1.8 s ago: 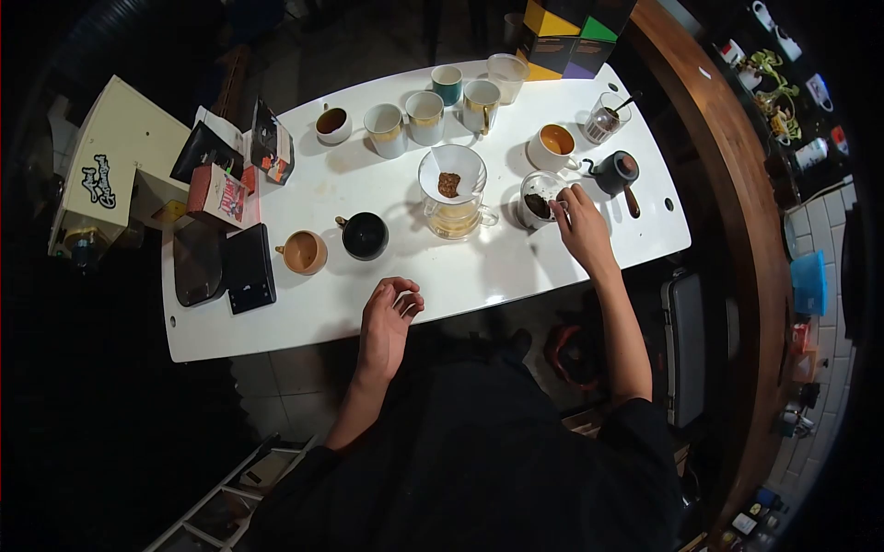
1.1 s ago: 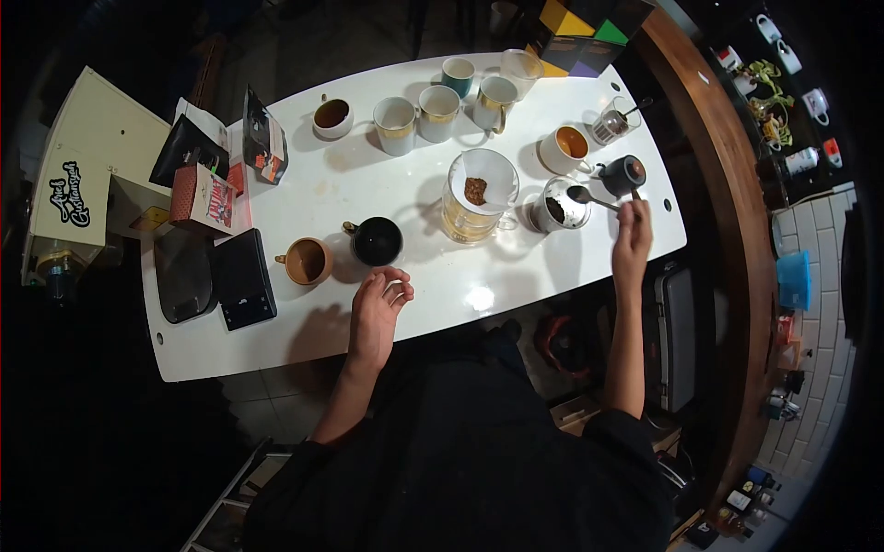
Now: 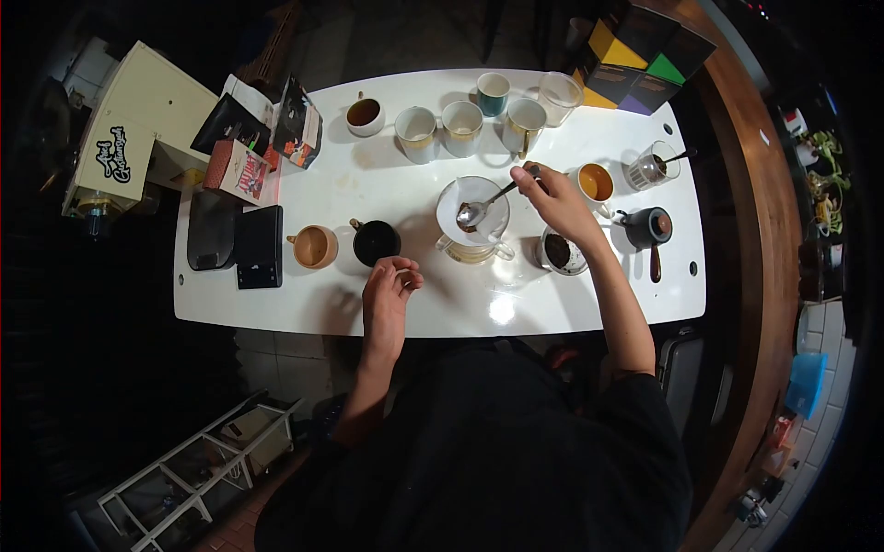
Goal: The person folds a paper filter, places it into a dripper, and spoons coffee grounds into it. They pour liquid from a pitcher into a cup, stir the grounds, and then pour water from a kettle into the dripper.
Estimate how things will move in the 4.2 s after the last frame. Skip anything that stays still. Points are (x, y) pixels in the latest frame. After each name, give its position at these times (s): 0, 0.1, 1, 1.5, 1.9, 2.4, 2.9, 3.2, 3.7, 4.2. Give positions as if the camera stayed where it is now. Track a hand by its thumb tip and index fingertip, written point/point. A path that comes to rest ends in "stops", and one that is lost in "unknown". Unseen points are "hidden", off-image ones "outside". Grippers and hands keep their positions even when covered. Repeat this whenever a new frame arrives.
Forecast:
metal spoon: (490, 201) (494, 199) (514, 194) (507, 201) (484, 202) (467, 202) (459, 200) (462, 203) (460, 205) (472, 201)
black gooseneck kettle with wooden handle: (648, 228) (648, 228) (651, 228) (655, 238) (681, 233) (602, 148) (559, 138) (553, 131) (565, 142) (573, 145)
left hand: (391, 267)/(406, 264) (392, 263)/(407, 259) (535, 173)/(526, 151) (536, 180)/(527, 172) (482, 187)/(477, 180) (464, 197)/(456, 187) (461, 187)/(451, 181) (461, 185)/(453, 180) (455, 194)/(451, 187) (468, 197)/(463, 188)
right hand: (517, 169)/(525, 189) (520, 169)/(526, 190) (661, 252)/(646, 259) (661, 261)/(653, 277) (692, 268)/(681, 285) (626, 190)/(608, 204) (583, 179)/(576, 195) (577, 177)/(572, 191) (592, 187)/(586, 196) (596, 189)/(591, 186)

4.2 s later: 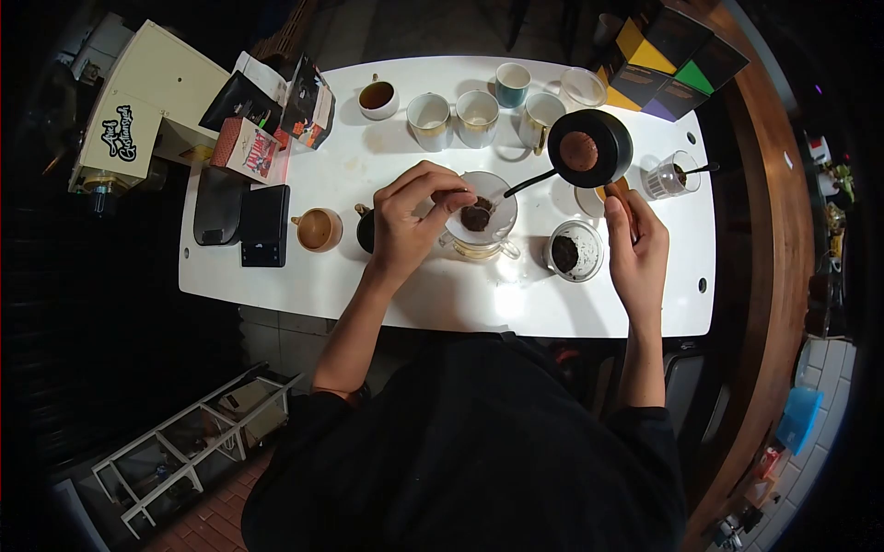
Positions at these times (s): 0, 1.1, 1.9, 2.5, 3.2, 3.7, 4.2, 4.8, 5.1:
metal spoon: (477, 201) (491, 205) (493, 207) (492, 211) (488, 209) (483, 208) (486, 211) (468, 204) (465, 208)
black gooseneck kettle with wooden handle: (590, 149) (591, 150) (591, 147) (588, 148) (591, 146) (581, 144) (581, 145) (585, 139) (566, 125)
left hand: (473, 196)/(467, 187) (483, 190)/(480, 183) (480, 194)/(478, 184) (484, 202)/(485, 191) (482, 205)/(481, 194) (469, 202)/(468, 191) (473, 211)/(472, 201) (455, 204)/(451, 192) (454, 206)/(451, 195)
right hand: (610, 200)/(604, 195) (611, 204)/(606, 197) (613, 201)/(607, 198) (610, 202)/(606, 196) (611, 199)/(607, 196) (601, 198)/(599, 203) (602, 198)/(601, 205) (605, 188)/(605, 199) (587, 179)/(585, 186)

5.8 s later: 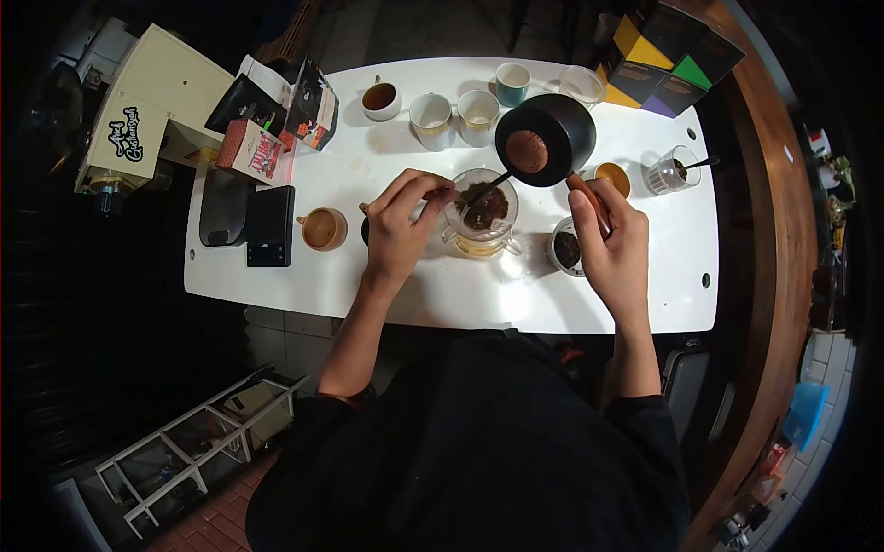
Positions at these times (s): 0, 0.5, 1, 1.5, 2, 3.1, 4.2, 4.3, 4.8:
metal spoon: (460, 197) (460, 196) (465, 199) (458, 198) (451, 204) (442, 203) stops
black gooseneck kettle with wooden handle: (546, 139) (585, 149) (576, 128) (566, 117) (555, 114) (540, 126) stops
left hand: (449, 194)/(445, 186) (451, 196)/(447, 185) (461, 200)/(452, 190) (452, 199)/(444, 190) (443, 200)/(436, 194) (426, 202)/(421, 195) (423, 207)/(417, 200) stops
right hand: (576, 197)/(582, 213) (608, 199)/(606, 194) (602, 176)/(600, 181) (591, 171)/(590, 178) (580, 166)/(585, 180) (566, 182)/(580, 201) stops

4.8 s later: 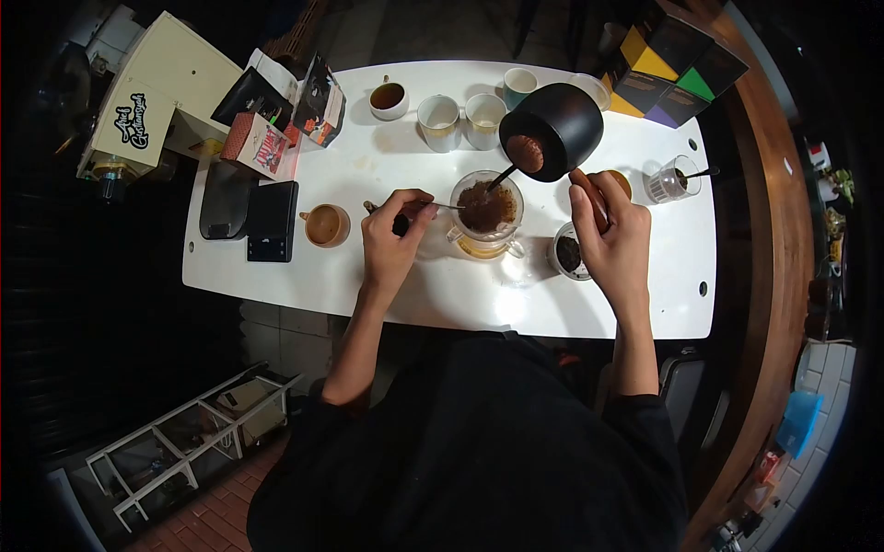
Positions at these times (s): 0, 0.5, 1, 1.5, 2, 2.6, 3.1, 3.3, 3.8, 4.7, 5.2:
black gooseneck kettle with wooden handle: (551, 131) (550, 131) (549, 131) (549, 131) (546, 138) (641, 201) (666, 284) (656, 289) (668, 271) (661, 254) (657, 249)
left hand: (431, 208)/(426, 200) (431, 209)/(425, 199) (433, 210)/(425, 199) (433, 219)/(415, 203) (417, 485)/(435, 520) outside (303, 531)/(317, 544) (282, 497)/(288, 512) (396, 258)/(399, 272) (436, 249)/(428, 230) (475, 263)/(435, 218)
right hand: (575, 191)/(590, 208) (574, 190)/(589, 206) (573, 190)/(588, 206) (573, 191)/(591, 209) (571, 195)/(586, 210) (649, 245)/(635, 265) (670, 314)/(655, 323) (662, 315)/(648, 324) (668, 295)/(657, 305) (667, 278)/(657, 287) (664, 275)/(655, 287)

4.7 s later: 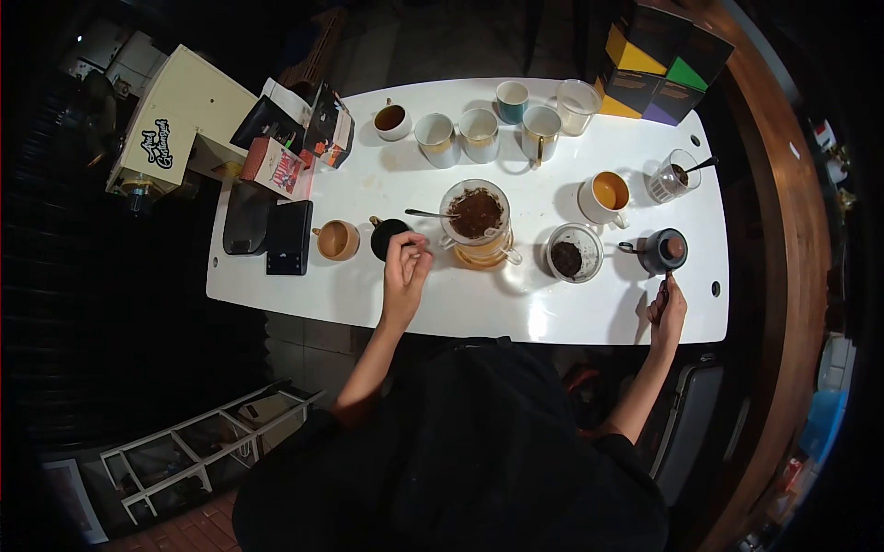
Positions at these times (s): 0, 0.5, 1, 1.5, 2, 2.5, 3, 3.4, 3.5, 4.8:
metal spoon: (431, 214) (431, 214) (431, 214) (431, 214) (431, 214) (462, 206) (491, 206) stops
left hand: (429, 256)/(422, 238) (467, 267)/(429, 227) (477, 270)/(430, 223) (478, 274)/(427, 224) (494, 263)/(454, 218) (485, 251)/(452, 208) (486, 252)/(455, 209) (487, 254)/(458, 211) (488, 253)/(460, 212) (486, 251)/(464, 215)
right hand: (672, 277)/(663, 287) (669, 274)/(661, 288) (675, 274)/(663, 287) (697, 253)/(693, 256) (430, 224)/(421, 206) (467, 210)/(462, 202) (516, 212)/(509, 206) (511, 207)/(507, 208) (508, 207)/(505, 205) (517, 215)/(515, 215)

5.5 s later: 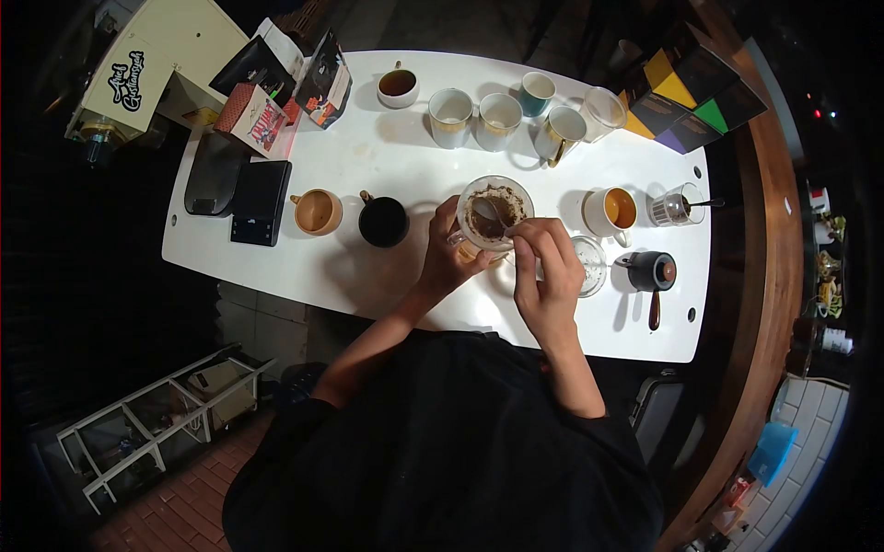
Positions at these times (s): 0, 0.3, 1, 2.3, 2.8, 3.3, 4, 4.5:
metal spoon: (499, 221) (497, 216) (510, 229) (544, 230) stops
clear glass jar with dark grounds: (587, 266) (587, 266) (587, 266) (588, 269) (707, 232) (658, 153) (644, 161) (649, 162)
right hand: (512, 241)/(513, 234) (510, 237)/(509, 229) (524, 238)/(524, 230) (564, 282)/(593, 235) (678, 242)/(722, 202) (648, 151)/(671, 122) (636, 161)/(664, 129) (639, 163)/(669, 139)

